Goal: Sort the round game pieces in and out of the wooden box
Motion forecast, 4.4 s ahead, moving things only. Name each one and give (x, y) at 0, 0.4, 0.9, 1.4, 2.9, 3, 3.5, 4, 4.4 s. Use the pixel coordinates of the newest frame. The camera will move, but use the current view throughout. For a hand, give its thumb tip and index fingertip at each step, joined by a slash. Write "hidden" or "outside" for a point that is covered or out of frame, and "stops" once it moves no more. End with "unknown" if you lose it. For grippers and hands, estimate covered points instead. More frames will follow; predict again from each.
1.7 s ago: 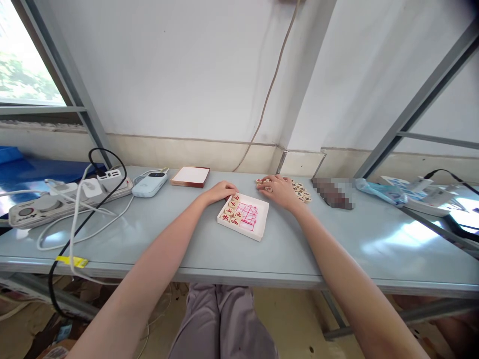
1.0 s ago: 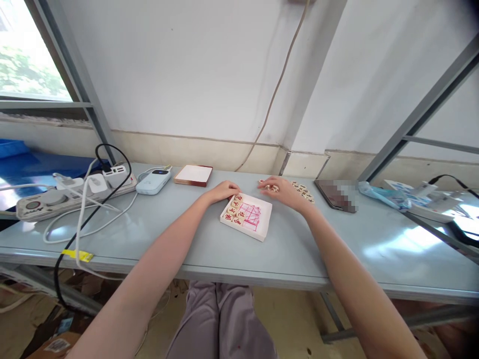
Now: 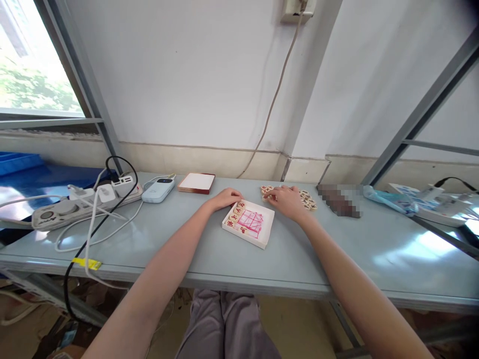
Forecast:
round wooden game piece: (241, 204) (241, 204) (241, 204) (241, 204) (254, 198) (253, 201) (254, 195) hidden hidden
round wooden game piece: (242, 230) (242, 230) (243, 228) (269, 198) hidden hidden hidden hidden hidden
right hand: (267, 196)/(266, 199) (263, 196)/(257, 194) (247, 235)/(236, 229) (267, 201)/(269, 199) (254, 198)/(255, 195) (253, 199)/(255, 197) (253, 198)/(253, 193) (253, 194)/(252, 189) (243, 217)/(240, 210)

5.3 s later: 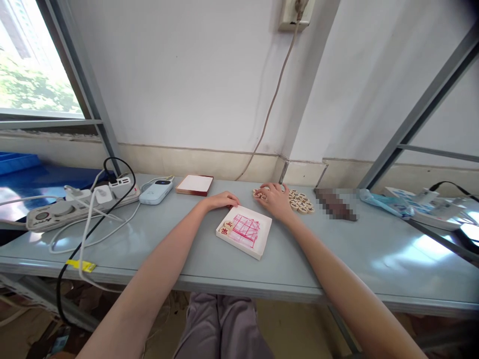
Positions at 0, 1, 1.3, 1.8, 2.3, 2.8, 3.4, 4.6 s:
folded sheet with pink grid: (245, 229) (245, 229) (245, 229) (245, 229) (245, 229) (245, 229) (245, 229) (262, 200)
round wooden game piece: (224, 231) (224, 231) (224, 231) (224, 231) (224, 231) (223, 232) (263, 203) hidden
round wooden game piece: (228, 224) (228, 224) (233, 226) (259, 199) (257, 200) hidden hidden hidden
right hand: (256, 197)/(257, 194) (235, 230)/(230, 223) (235, 229)/(230, 221) (258, 201)/(259, 197) (259, 200)/(260, 203) (227, 236)/(219, 232) (261, 205)/(260, 201) (256, 195)/(255, 199)

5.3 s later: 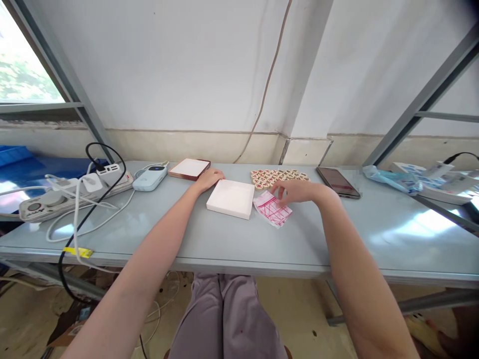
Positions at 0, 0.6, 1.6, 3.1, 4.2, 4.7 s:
folded sheet with pink grid: (272, 208) (276, 210) (257, 187) (233, 198) stops
left hand: (223, 178)/(224, 184) (228, 170)/(232, 175) (241, 160)/(242, 186) (231, 197)/(219, 189) (232, 193)/(229, 190) (233, 193)/(232, 187)
right hand: (280, 205)/(274, 197) (277, 204)/(265, 198) (258, 171)/(256, 174) (246, 193)/(239, 189) (243, 192)/(245, 196) (250, 178)/(244, 186)

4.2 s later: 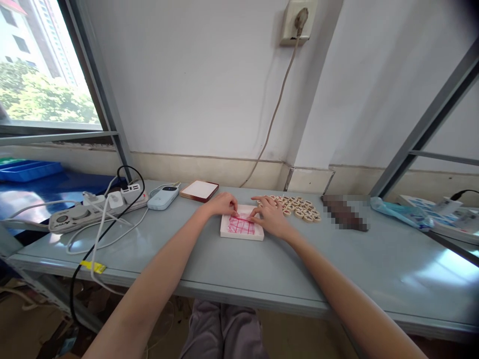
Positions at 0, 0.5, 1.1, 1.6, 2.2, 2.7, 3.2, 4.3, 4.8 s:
shallow white square box: (242, 222) (242, 222) (236, 223) (236, 223) (248, 240) (261, 240) stops
folded sheet with pink grid: (242, 224) (260, 240) stops
round wooden game piece: hidden hidden (267, 213) (265, 213) (246, 224) (243, 220) (243, 222) (242, 223) hidden
round wooden game piece: hidden hidden hidden hidden hidden hidden (273, 212) (253, 220) (251, 222)
left hand: (238, 217)/(236, 213) (239, 217)/(238, 211) (239, 216)/(236, 213) (238, 204)/(236, 199) (248, 213)/(245, 215) (246, 213)/(245, 218) (250, 223)/(247, 220) (250, 219)/(247, 220) (253, 219)/(249, 219)
right hand: (249, 216)/(250, 220) (256, 203)/(250, 210) (266, 215)/(266, 211) (264, 213)/(265, 211) (248, 231)/(247, 227) (250, 225)/(244, 221) (274, 211)/(273, 208) (256, 226)/(253, 220) (268, 209)/(265, 211)

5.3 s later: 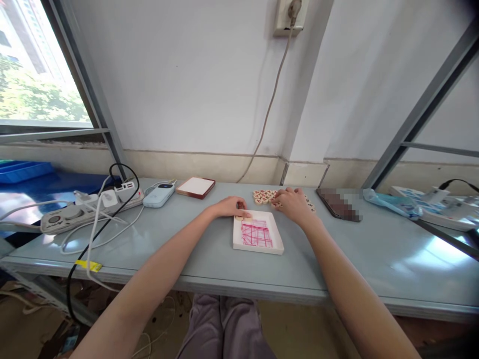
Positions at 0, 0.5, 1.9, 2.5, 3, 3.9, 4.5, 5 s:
round wooden game piece: (275, 204) (275, 205) (256, 218) stops
round wooden game piece: hidden hidden hidden (283, 207) (264, 205) (264, 214) (258, 211) (258, 211)
round wooden game piece: hidden hidden hidden hidden hidden hidden (278, 204) (248, 208)
left hand: (252, 218)/(246, 212) (251, 217)/(246, 212) (256, 216)/(253, 212) (254, 216)/(259, 208) (254, 216)/(257, 213) (254, 215)/(256, 213) (245, 207)/(243, 208) (244, 206)/(244, 208)
right hand: (276, 203)/(274, 205) (275, 203)/(275, 204) (284, 207)/(281, 204) (283, 209)/(284, 207) (269, 209)/(267, 204) (267, 208)/(265, 208) (280, 207)/(276, 203) (253, 211)/(251, 207)

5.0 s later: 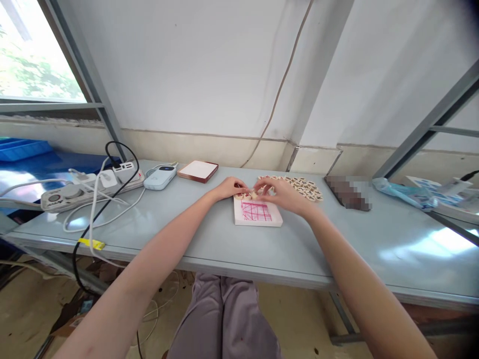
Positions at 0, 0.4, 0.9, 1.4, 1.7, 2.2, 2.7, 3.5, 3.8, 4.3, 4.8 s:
round wooden game piece: (254, 193) (240, 201) (239, 202) (239, 202) (239, 202) (239, 202) (239, 202) (239, 202) (239, 202) (239, 202) hidden
round wooden game piece: hidden hidden hidden (277, 189) (265, 183) (248, 199) (248, 201) stops
round wooden game piece: hidden hidden hidden hidden hidden hidden (274, 186) (261, 195) (257, 202) stops
left hand: (249, 191)/(248, 193) (248, 190)/(248, 194) (248, 200)/(254, 191) (247, 201)/(254, 192) (248, 195)/(254, 192) (252, 192)/(253, 192) (252, 203)/(255, 192) (254, 199)/(255, 191) (253, 198)/(255, 193) (253, 196)/(256, 193) (262, 201)/(260, 194)
right hand: (259, 196)/(256, 192) (243, 204)/(245, 206) (276, 192)/(271, 184) (279, 190)/(279, 187) (263, 187)/(262, 186) (255, 201)/(256, 201) (275, 190)/(271, 189) (263, 194)/(258, 190) (261, 206)/(254, 201) (262, 195)/(261, 195) (270, 191)/(261, 188)

